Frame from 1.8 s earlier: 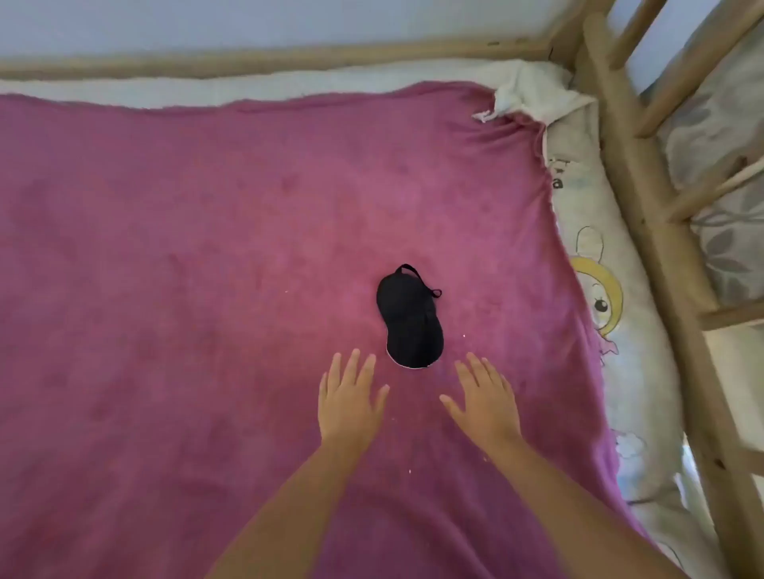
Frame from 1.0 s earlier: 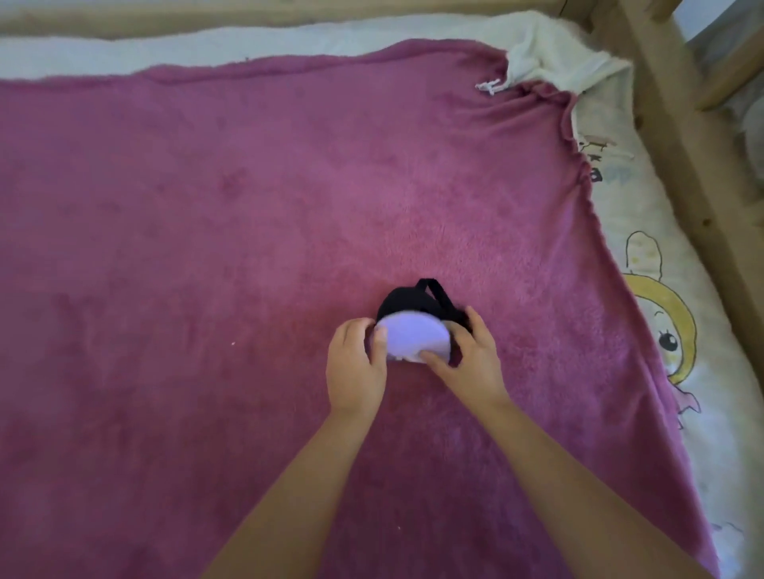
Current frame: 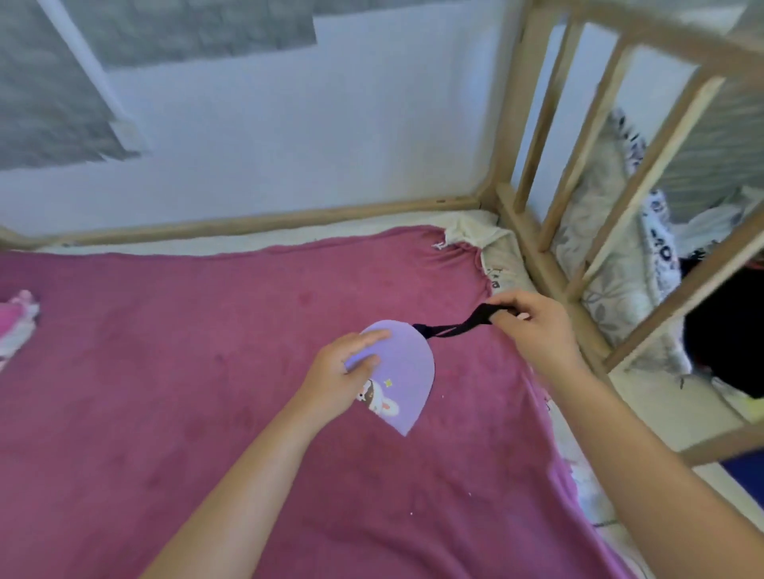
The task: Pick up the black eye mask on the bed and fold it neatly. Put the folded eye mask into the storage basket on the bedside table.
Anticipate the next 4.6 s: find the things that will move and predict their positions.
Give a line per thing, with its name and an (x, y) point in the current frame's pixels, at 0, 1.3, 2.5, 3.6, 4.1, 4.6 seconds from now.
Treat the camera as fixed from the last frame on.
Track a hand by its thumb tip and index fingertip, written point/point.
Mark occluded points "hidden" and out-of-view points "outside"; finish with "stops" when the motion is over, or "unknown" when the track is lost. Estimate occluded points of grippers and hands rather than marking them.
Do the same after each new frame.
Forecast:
purple and black eye mask: (395, 375) (422, 463) (462, 523) hidden hidden hidden
left hand: (372, 356)/(391, 331) (331, 510)/(412, 517) (416, 521)/(398, 420) unknown
right hand: (490, 315)/(478, 314) (458, 470)/(495, 532) (486, 455)/(508, 474) unknown

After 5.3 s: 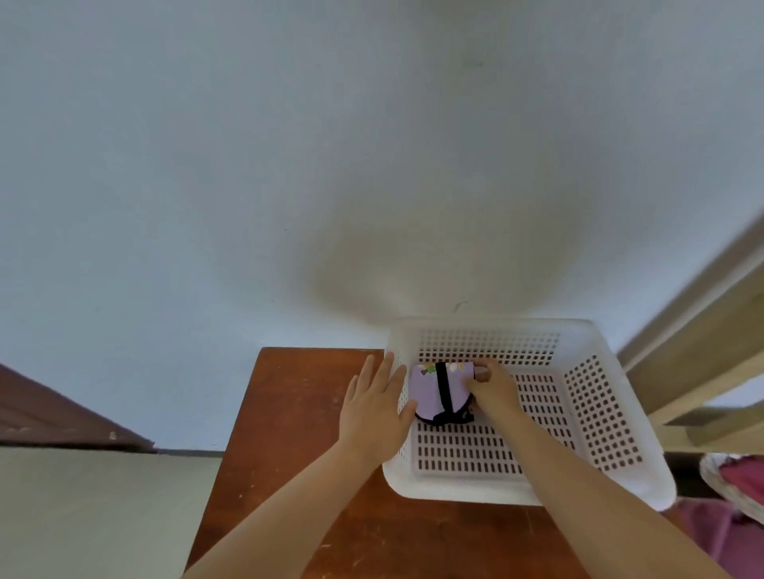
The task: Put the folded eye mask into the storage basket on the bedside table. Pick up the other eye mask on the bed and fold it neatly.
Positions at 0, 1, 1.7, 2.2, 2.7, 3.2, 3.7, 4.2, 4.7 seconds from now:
purple and black eye mask: (443, 392) (485, 433) stops
left hand: (416, 394)/(402, 355) outside outside outside outside unknown
right hand: (468, 378)/(469, 365) outside outside outside outside unknown

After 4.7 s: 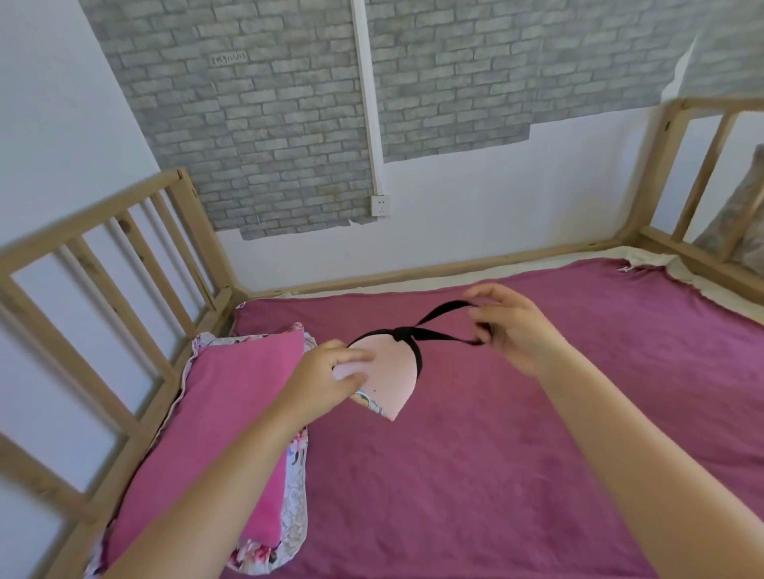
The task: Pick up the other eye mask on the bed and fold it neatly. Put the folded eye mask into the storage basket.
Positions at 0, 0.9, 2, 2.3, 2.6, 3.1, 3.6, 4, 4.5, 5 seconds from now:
pink and black eye mask: (384, 372) (416, 359) (421, 348) (426, 373) (413, 386) (220, 517) outside hidden hidden outside
left hand: (362, 370)/(376, 350) (375, 360)/(409, 360) (411, 363)/(408, 335) (413, 380)/(409, 343) (386, 373)/(389, 338) (183, 543)/(174, 504) unknown
right hand: (466, 315)/(465, 301) (439, 345)/(435, 364) (458, 334)/(475, 310) (437, 349)/(449, 337) (411, 348)/(407, 346) (232, 483)/(214, 449) outside unknown

